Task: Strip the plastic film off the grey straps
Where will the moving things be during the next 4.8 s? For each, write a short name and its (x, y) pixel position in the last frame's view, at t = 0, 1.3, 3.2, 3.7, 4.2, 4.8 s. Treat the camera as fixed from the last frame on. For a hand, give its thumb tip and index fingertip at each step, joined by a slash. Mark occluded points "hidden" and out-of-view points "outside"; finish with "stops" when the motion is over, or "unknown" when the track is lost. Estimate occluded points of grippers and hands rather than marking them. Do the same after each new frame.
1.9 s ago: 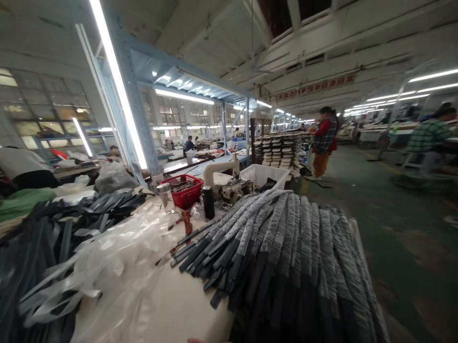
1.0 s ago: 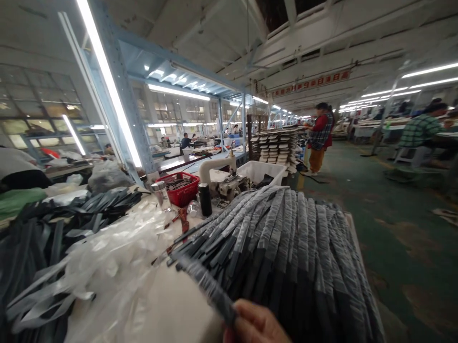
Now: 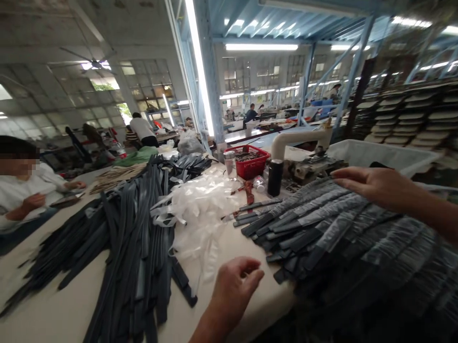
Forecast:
clear plastic film sleeve: (212, 252) (215, 275) hidden hidden hidden outside
left hand: (258, 267)/(258, 262) (222, 312)/(231, 310) unknown

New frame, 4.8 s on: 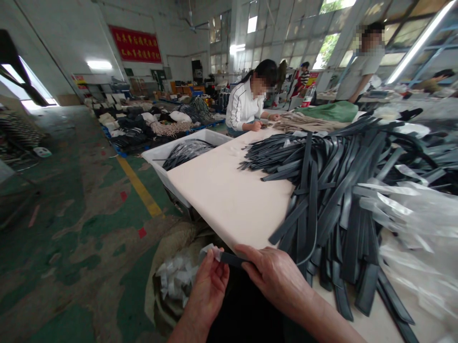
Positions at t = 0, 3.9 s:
clear plastic film sleeve: (209, 252) (212, 306)
grey strap: (306, 257) (231, 334)
left hand: (213, 252)/(213, 250) (183, 255)/(188, 248)

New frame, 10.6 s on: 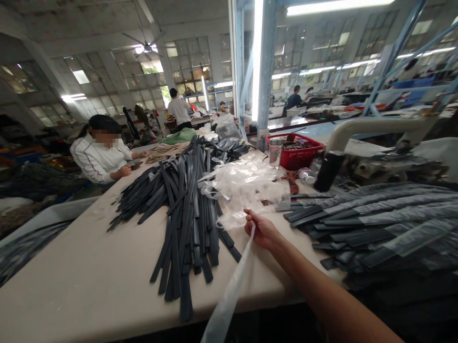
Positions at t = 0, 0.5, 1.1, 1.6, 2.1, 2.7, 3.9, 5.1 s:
clear plastic film sleeve: (230, 291) outside outside outside outside outside outside outside
right hand: (247, 209)/(245, 211) (248, 200)/(247, 202) (171, 268)/(168, 277) outside outside outside unknown

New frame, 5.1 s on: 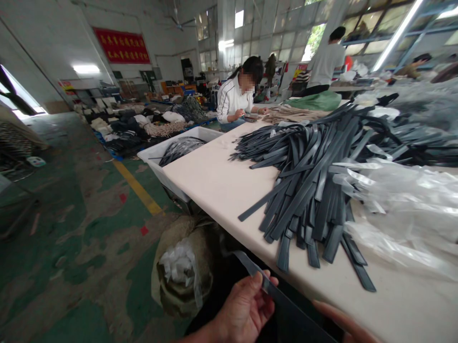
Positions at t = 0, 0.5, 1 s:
clear plastic film sleeve: (243, 260) (254, 264) (254, 264)
grey strap: (283, 301) (295, 310) (292, 306)
left hand: (260, 274)/(266, 275) (268, 275)/(275, 279) (260, 271)/(266, 272)

